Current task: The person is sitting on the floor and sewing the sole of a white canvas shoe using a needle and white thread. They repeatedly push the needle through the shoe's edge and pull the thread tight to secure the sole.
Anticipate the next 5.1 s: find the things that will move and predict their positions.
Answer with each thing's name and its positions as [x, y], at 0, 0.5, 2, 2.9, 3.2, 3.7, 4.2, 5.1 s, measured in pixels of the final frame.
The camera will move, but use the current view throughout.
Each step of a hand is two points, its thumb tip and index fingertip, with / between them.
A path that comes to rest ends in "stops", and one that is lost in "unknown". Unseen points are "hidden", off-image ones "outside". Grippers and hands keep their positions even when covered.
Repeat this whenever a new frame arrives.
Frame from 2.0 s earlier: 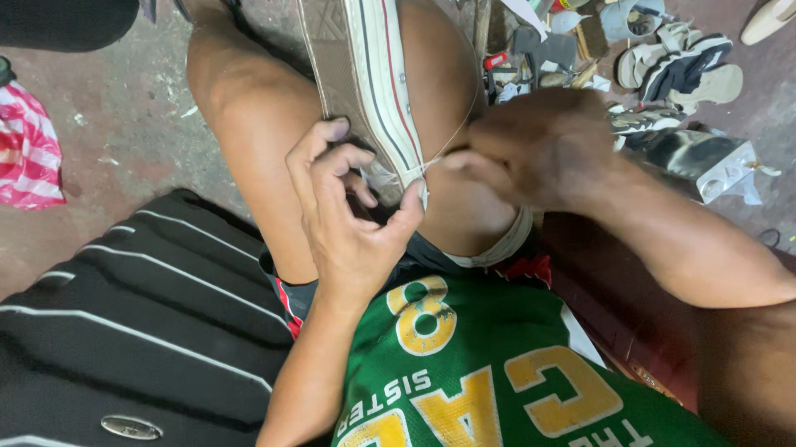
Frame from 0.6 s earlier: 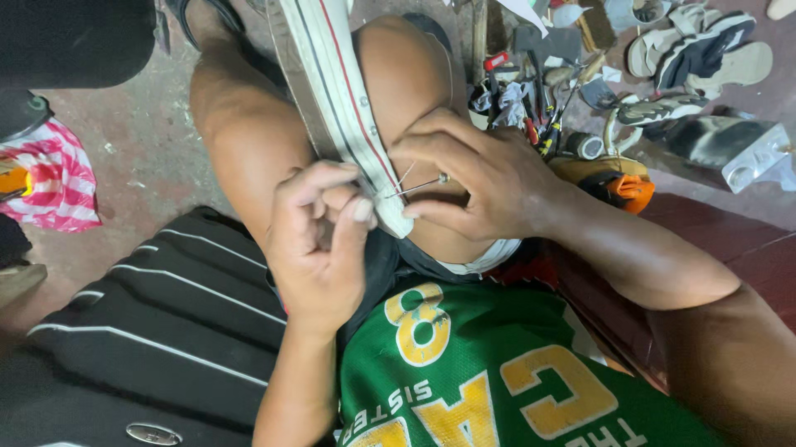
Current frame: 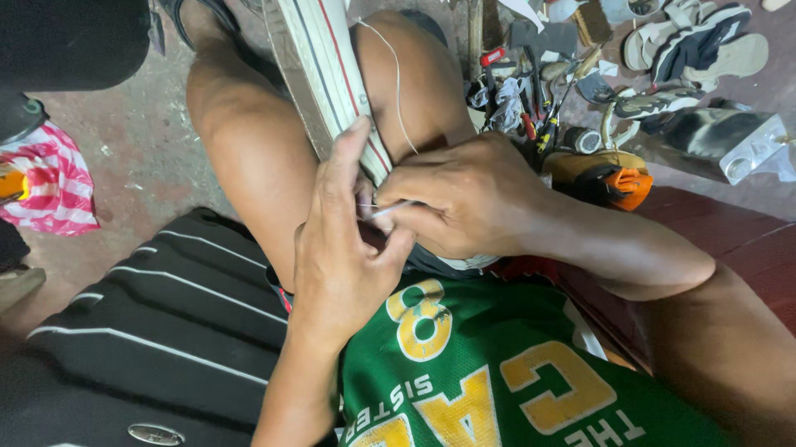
white canvas shoe: [330, 87] [333, 95] [330, 94] [341, 106] [333, 111] [336, 109] [336, 106] [343, 103]
sewing awl needle: [383, 209] hidden hidden [414, 193] [408, 188] stops
white thread: [398, 93] [445, 150] hidden [419, 140] [353, 194] [368, 199] [361, 194] [372, 192]
left hand: [410, 219]/[353, 118] [420, 225]/[342, 123] [431, 221]/[354, 129] [359, 198]/[344, 187] [336, 210]/[324, 204] [353, 200]/[341, 190] [341, 204]/[326, 194] [364, 197]/[350, 185]
right hand: [401, 213]/[403, 195] [613, 53]/[628, 22] unknown

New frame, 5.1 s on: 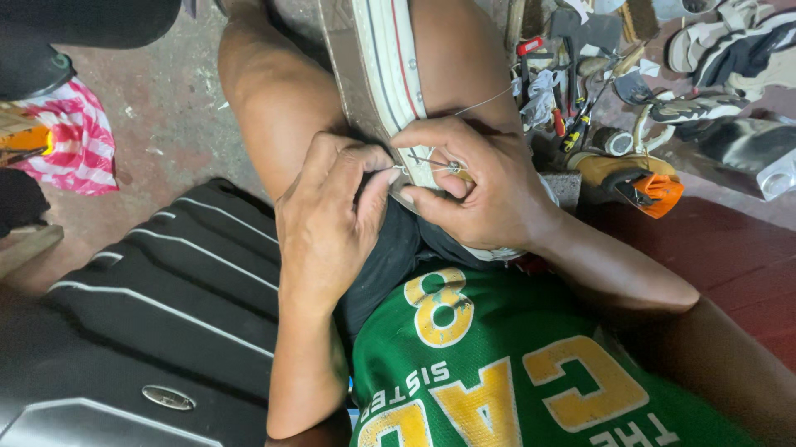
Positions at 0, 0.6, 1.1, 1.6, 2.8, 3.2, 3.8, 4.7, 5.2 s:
sewing awl needle: [443, 165] [442, 166] [439, 173] [436, 170] [422, 139] [515, 154] [481, 114] [456, 177] [458, 179]
white thread: [400, 168] [361, 200] [356, 176] [337, 188] [373, 182] [423, 166] [381, 190] [494, 71] [493, 69]
left hand: [391, 173]/[379, 159] [313, 206]/[318, 224] [313, 187]/[283, 216] [280, 193]/[242, 172] [319, 186]/[327, 199] [399, 179]/[373, 162] [415, 190]/[360, 203] [437, 200]/[388, 176] [438, 200]/[387, 177]
right hand: [409, 194]/[403, 141] [407, 194]/[401, 140] [400, 188]/[395, 146] [397, 196]/[398, 123] [412, 206]/[412, 112] [469, 157]/[485, 152] [442, 139]/[460, 165] [495, 183]/[462, 161] [479, 180]/[444, 156]

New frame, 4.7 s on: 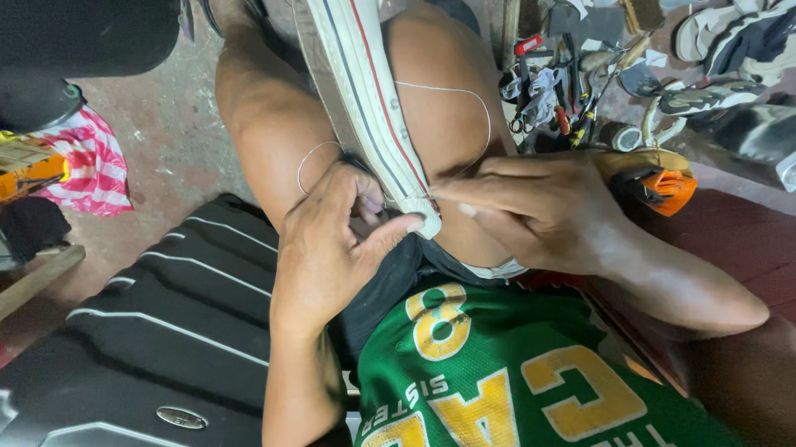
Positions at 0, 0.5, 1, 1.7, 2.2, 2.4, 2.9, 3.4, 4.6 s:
white canvas shoe: [358, 99] [354, 102] [348, 109] [352, 125] [352, 132] [356, 133] [405, 113] [444, 104] [366, 117]
sewing awl needle: [438, 199] [438, 201] [437, 197] [435, 190] [442, 181] [457, 173] [471, 168] [542, 150] [407, 190]
white thread: [466, 94] [465, 92] [450, 98] [414, 105] [393, 199] [379, 199] [398, 186] [434, 195] [396, 192]
left hand: [420, 222]/[370, 202] [421, 222]/[369, 203] [408, 212]/[368, 190] [406, 212]/[368, 180] [405, 215]/[370, 186] [397, 211]/[349, 198] [261, 216]/[222, 196] [395, 223]/[388, 218] [380, 201]/[372, 190]
right hand: [477, 201]/[443, 183] [460, 201]/[422, 180] [473, 214]/[429, 183] [437, 186]/[417, 183] [425, 191]/[422, 185] [423, 188]/[439, 178] [475, 164]/[489, 164] [505, 165]/[515, 164] [443, 193]/[436, 186]

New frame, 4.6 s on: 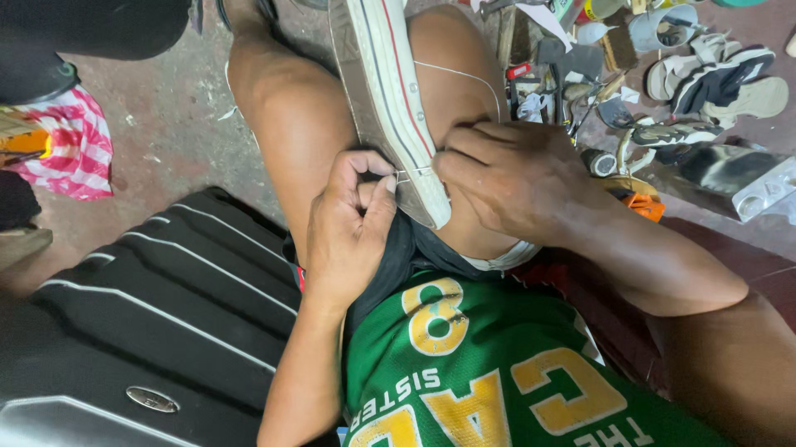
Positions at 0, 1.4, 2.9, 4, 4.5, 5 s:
white canvas shoe: [383, 99] [378, 93] [396, 79] [381, 95] [377, 92] [374, 98]
sewing awl needle: [417, 173] [453, 174] [460, 172] [579, 76] [507, 128] [441, 176]
white thread: [403, 178] [392, 182] [495, 87] [466, 109] [455, 92] [400, 174]
left hand: [387, 185]/[380, 174] [440, 188]/[365, 137] [448, 160]/[441, 148] [449, 213]/[387, 105] [431, 205]/[390, 113] [392, 185]/[375, 168]
right hand: [451, 178]/[445, 169] [458, 167]/[507, 149] [460, 189]/[485, 155] [521, 86]/[522, 84] [455, 188]/[437, 137] [412, 204]/[406, 147]

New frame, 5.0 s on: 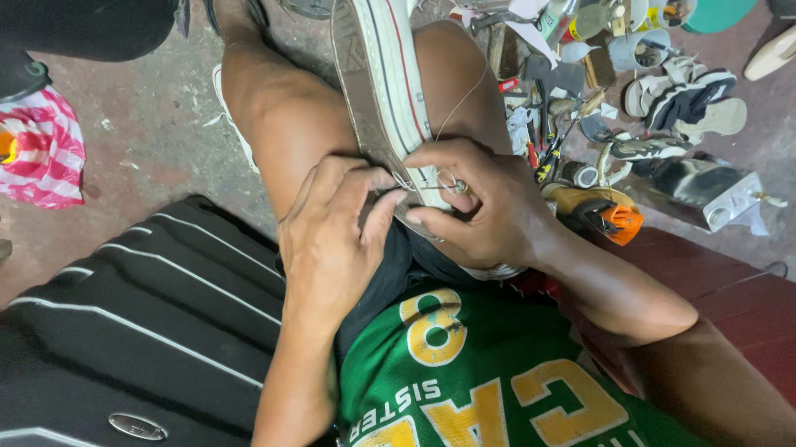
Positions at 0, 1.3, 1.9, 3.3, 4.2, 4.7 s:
white canvas shoe: [383, 106] [384, 110] [387, 103] [389, 108] [392, 130] [389, 128]
sewing awl needle: [448, 186] [438, 177] [412, 163] [482, 143] [463, 238] [463, 233]
white thread: [408, 184] [318, 193] [316, 161] [339, 164] [453, 144] [447, 141]
left hand: [399, 195]/[383, 177] [211, 185]/[183, 194] [390, 192]/[362, 216] [448, 231]/[395, 216] [438, 244]/[394, 226] [437, 241]/[393, 225]
right hand: [416, 213]/[415, 157] [402, 197]/[407, 145] [413, 244]/[416, 134] [467, 152]/[466, 178] [476, 242]/[453, 218] [481, 235]/[450, 209]

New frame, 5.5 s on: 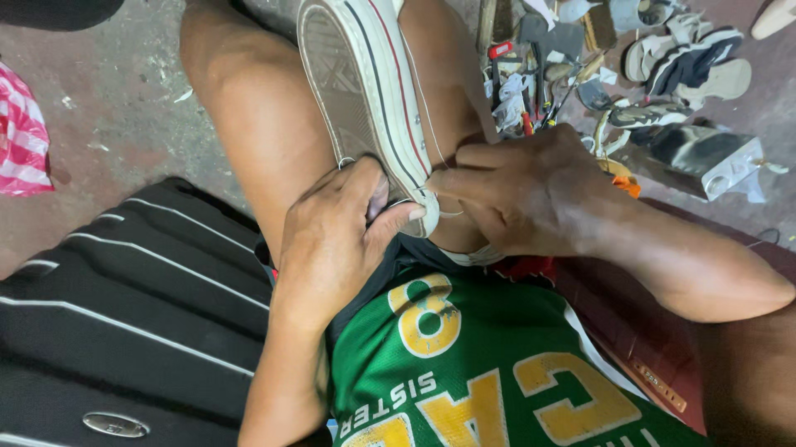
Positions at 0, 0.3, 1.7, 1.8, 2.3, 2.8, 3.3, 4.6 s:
white canvas shoe: [367, 109] [368, 111] [378, 113] [381, 116] [365, 113] [368, 108] [371, 122] [362, 86]
sewing awl needle: hidden hidden [428, 184] [436, 182] [410, 193] [409, 188] [421, 193] hidden
white thread: [423, 112] [424, 110] [358, 205] [383, 213] [376, 211] [390, 194] [400, 203] [461, 109]
left hand: [418, 208]/[375, 197] [419, 212]/[377, 193] [331, 223]/[304, 190] [372, 224]/[345, 198] [336, 195]/[348, 194] [382, 205]/[368, 187] [390, 204]/[371, 185] [428, 192]/[424, 183]
right hand: [468, 195]/[438, 182] [455, 187]/[434, 178] [446, 180]/[456, 174] [447, 179]/[458, 174] [429, 198]/[433, 186] [435, 196]/[436, 185] [435, 198]/[465, 186] [462, 220]/[485, 181]

